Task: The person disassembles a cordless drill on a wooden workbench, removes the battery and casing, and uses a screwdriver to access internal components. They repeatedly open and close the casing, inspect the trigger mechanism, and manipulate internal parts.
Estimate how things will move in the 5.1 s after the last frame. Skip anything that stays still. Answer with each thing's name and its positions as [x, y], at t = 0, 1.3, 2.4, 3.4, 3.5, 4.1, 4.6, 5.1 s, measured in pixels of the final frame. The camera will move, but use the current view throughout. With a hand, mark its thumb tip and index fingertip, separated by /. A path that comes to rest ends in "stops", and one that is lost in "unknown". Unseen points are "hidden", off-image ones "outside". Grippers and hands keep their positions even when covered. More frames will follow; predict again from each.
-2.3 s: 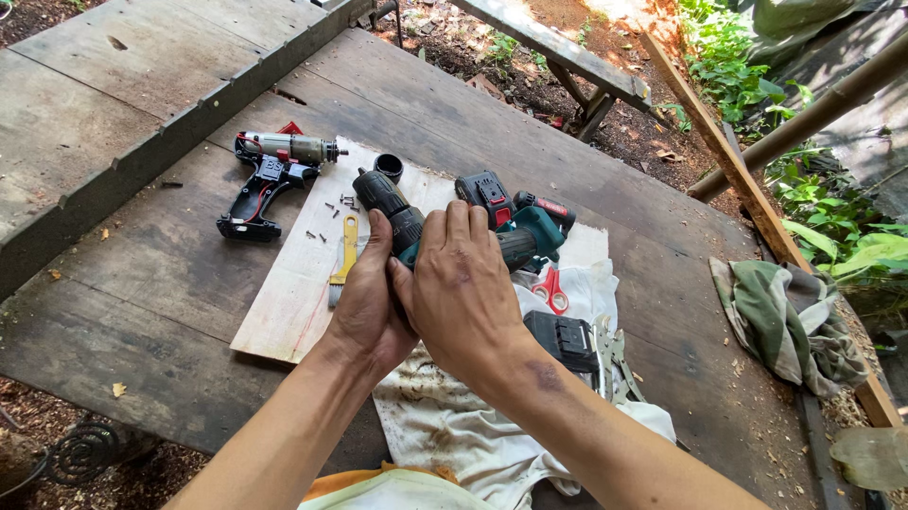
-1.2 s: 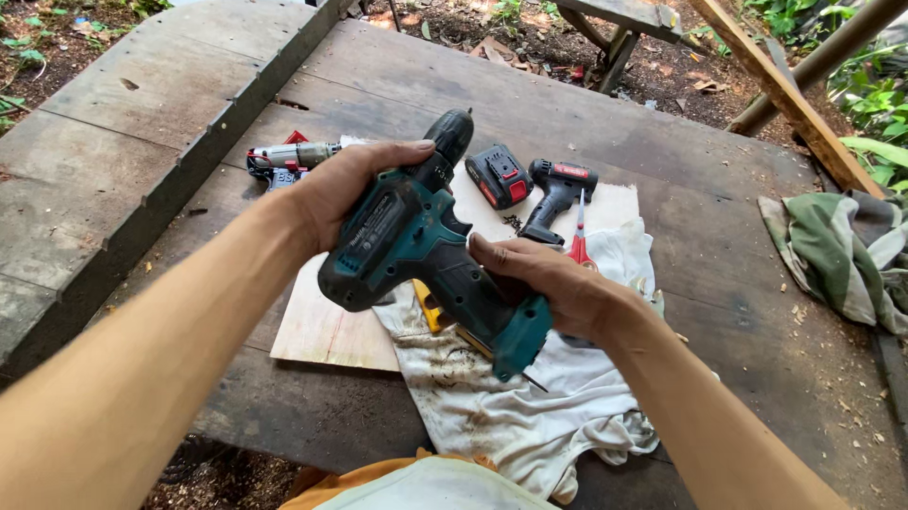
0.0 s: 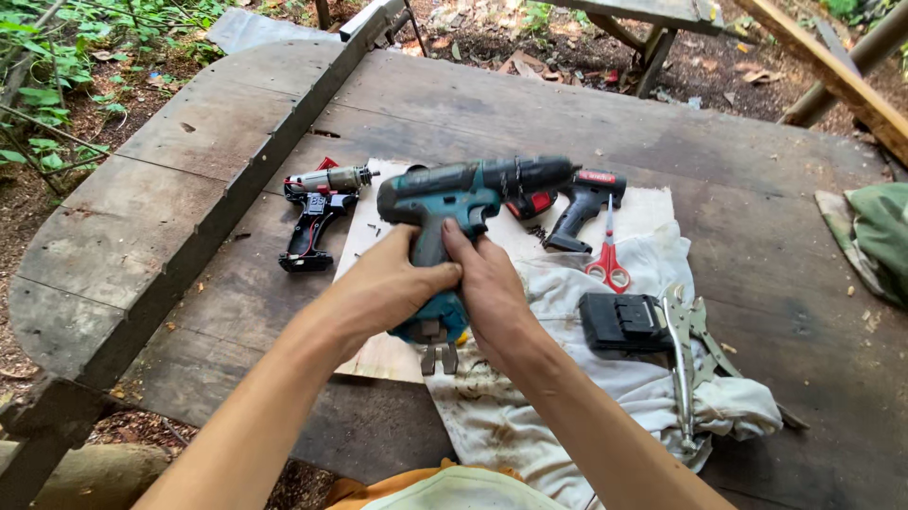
teal cordless drill: [447, 201] [481, 292] [460, 289] [423, 269] [430, 275] [439, 279] stops
yellow utility knife: [463, 337] hidden hidden [498, 309] [504, 316] [518, 318] [495, 311] [490, 307]
left hand: [457, 269]/[440, 254] [482, 333]/[439, 298] [467, 334]/[430, 321] [435, 314]/[401, 315] [439, 316]/[405, 315] [448, 321]/[414, 315] [449, 323]/[408, 295] [446, 323]/[406, 284]
right hand: [455, 225]/[432, 231] [561, 288]/[579, 287] [478, 327]/[470, 326] [513, 308]/[513, 316] [515, 319]/[507, 324] [540, 331]/[537, 334] [506, 312]/[505, 328] [495, 306]/[505, 326]

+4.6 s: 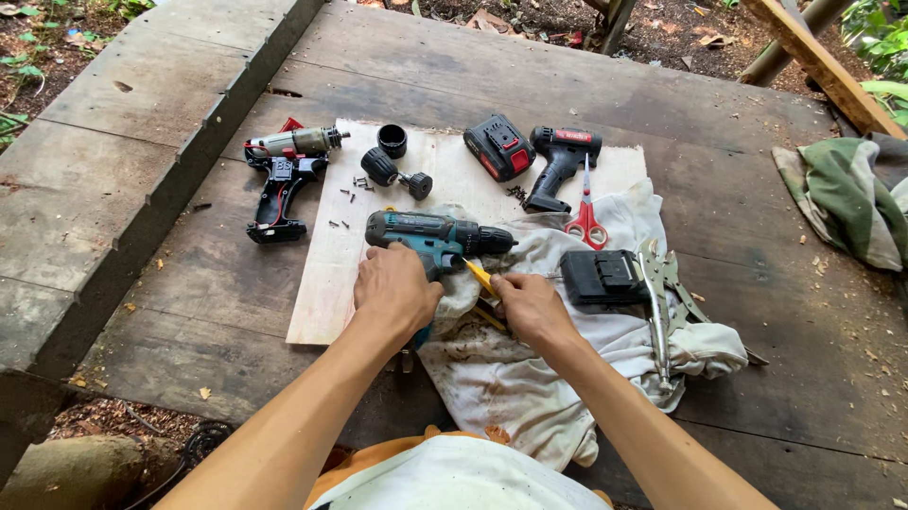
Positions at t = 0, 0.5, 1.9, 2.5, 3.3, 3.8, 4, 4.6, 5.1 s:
yellow utility knife: [482, 278] [478, 272] [469, 267] [461, 267] [494, 266] [517, 292] stops
left hand: [438, 289]/[395, 262] [436, 289]/[392, 252] [446, 287]/[402, 274] [447, 284]/[406, 278] [447, 288]/[410, 281] [446, 284]/[409, 277] [449, 283]/[415, 276] [450, 287]/[414, 287] [443, 289]/[405, 283]
right hand: [494, 277]/[493, 294] [484, 272]/[492, 292] [474, 274]/[486, 282] [472, 268]/[467, 301] [493, 273]/[510, 268] [476, 239]/[461, 209] [476, 241]/[466, 213] [479, 251]/[473, 216] [490, 250]/[478, 232]

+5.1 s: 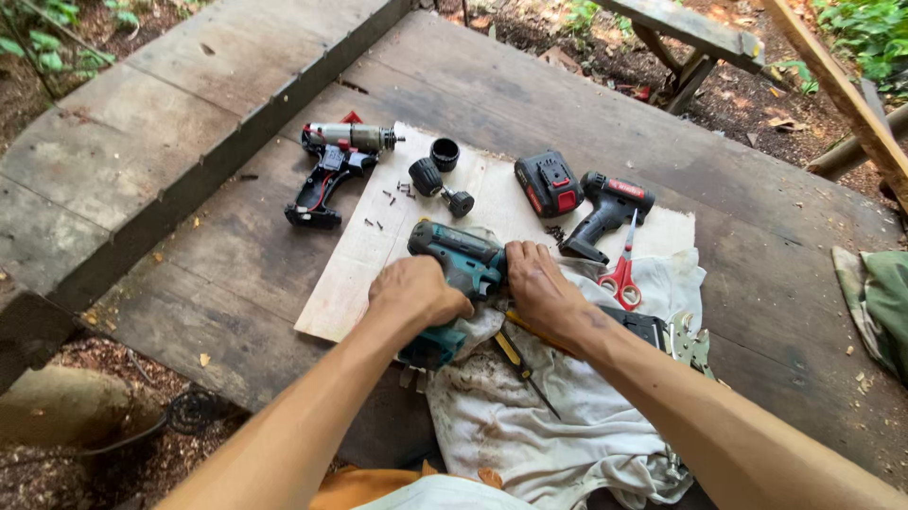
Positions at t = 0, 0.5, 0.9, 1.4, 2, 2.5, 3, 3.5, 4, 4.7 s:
teal cordless drill: [463, 262] [458, 279] [457, 264] [457, 254] [456, 262] [448, 289] [468, 271] [472, 262] [474, 265] [476, 275]
left hand: [468, 310]/[430, 294] [440, 299]/[416, 304] [403, 269]/[407, 251] [413, 251]/[424, 227] [396, 238]/[431, 250] [402, 254]/[441, 268] [431, 272]/[464, 238] [465, 290]/[465, 230] [452, 287]/[468, 250] [429, 265]/[457, 258]
right hand: [523, 280]/[515, 259] [505, 299]/[513, 248] [425, 280]/[496, 281] [416, 292]/[485, 269] [444, 323]/[495, 260] [470, 363]/[487, 269] [494, 329]/[514, 230] [465, 306]/[509, 258] [466, 312]/[508, 252] [479, 315]/[515, 264]

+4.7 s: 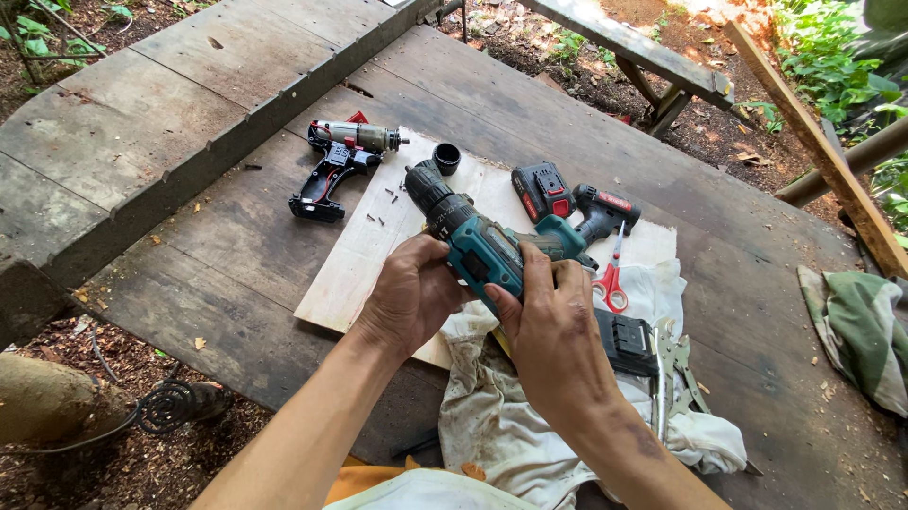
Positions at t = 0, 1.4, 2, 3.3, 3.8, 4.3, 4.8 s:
teal cordless drill: [487, 251] [467, 220] [469, 220] [469, 255] [472, 249] [464, 243] [458, 248]
left hand: [440, 241]/[467, 236] [450, 190]/[480, 205] [453, 196]/[491, 205] [402, 176]/[477, 193] [408, 182]/[472, 190] [399, 184]/[470, 185] [394, 191]/[459, 196]
right hand: [491, 288]/[526, 240] [475, 254]/[504, 234] [505, 275]/[511, 233] [475, 347]/[480, 198] [481, 346]/[478, 182] [455, 319]/[479, 185] [462, 272]/[465, 194]

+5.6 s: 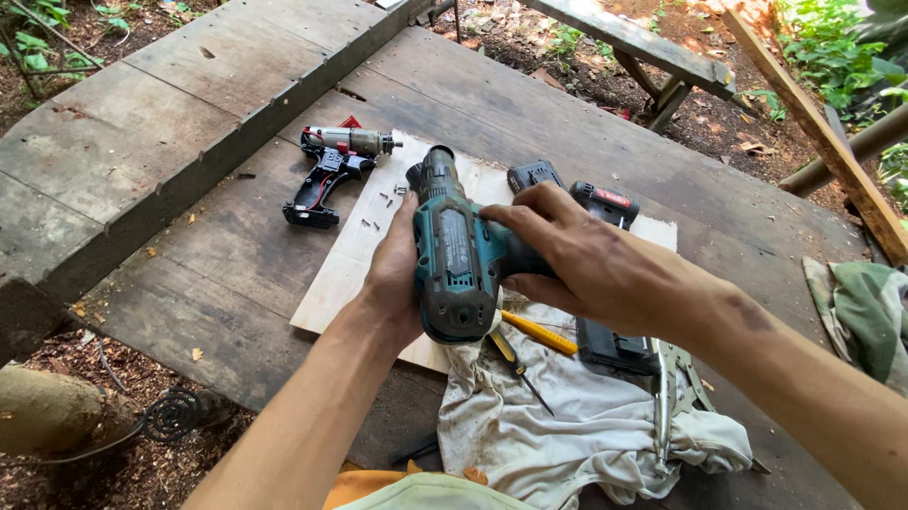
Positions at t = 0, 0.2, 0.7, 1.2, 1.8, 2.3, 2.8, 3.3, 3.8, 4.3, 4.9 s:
teal cordless drill: [465, 258] [466, 255] [478, 257] [485, 248] [492, 216] [503, 209] [509, 201] [500, 217] [496, 241] [445, 232] [450, 271]
teal drill casing half: hidden hidden hidden hidden hidden hidden hidden [529, 203] [570, 77] [631, 129] hidden
left hand: [411, 196]/[467, 212] [410, 185]/[469, 206] [419, 192]/[477, 208] [425, 184]/[487, 203] [430, 141]/[478, 162] [429, 143]/[483, 159] [426, 139]/[484, 156] [426, 140]/[487, 158] [425, 180]/[482, 190] [382, 151]/[432, 172] [398, 184]/[452, 208]
right hand: [509, 291]/[498, 209] [509, 285]/[531, 235] [524, 286]/[547, 233] [538, 281]/[559, 234] [477, 304]/[495, 157] [501, 287]/[522, 152] [501, 289]/[544, 145] [570, 245]/[571, 170] [626, 137]/[658, 107] [631, 166]/[631, 203] [571, 228]/[566, 224]

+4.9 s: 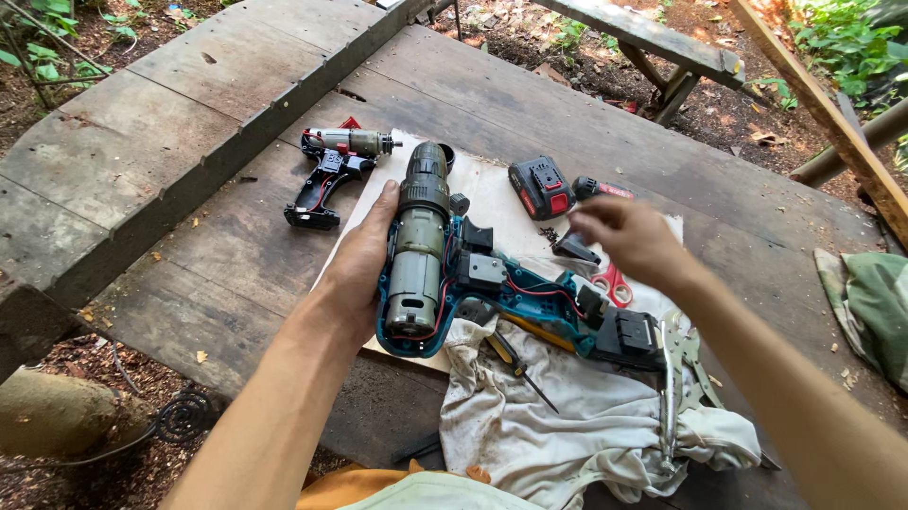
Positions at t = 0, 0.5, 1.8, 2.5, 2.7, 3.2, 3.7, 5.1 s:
teal cordless drill: [447, 269] [470, 285] [479, 285] [478, 284] [478, 283] [476, 284] stops
left hand: [391, 184]/[446, 207] [423, 201]/[466, 230] [432, 195]/[474, 223] [431, 199]/[478, 219] [428, 197]/[479, 223] [427, 195]/[480, 226] [425, 196]/[479, 218] [432, 206]/[475, 228]
right hand: [570, 222]/[566, 218] [486, 248]/[487, 236] [496, 224]/[491, 232] [494, 226]/[489, 238] [495, 226]/[491, 234] [503, 217]/[493, 230] [492, 223]/[489, 236] [496, 239]/[495, 245]

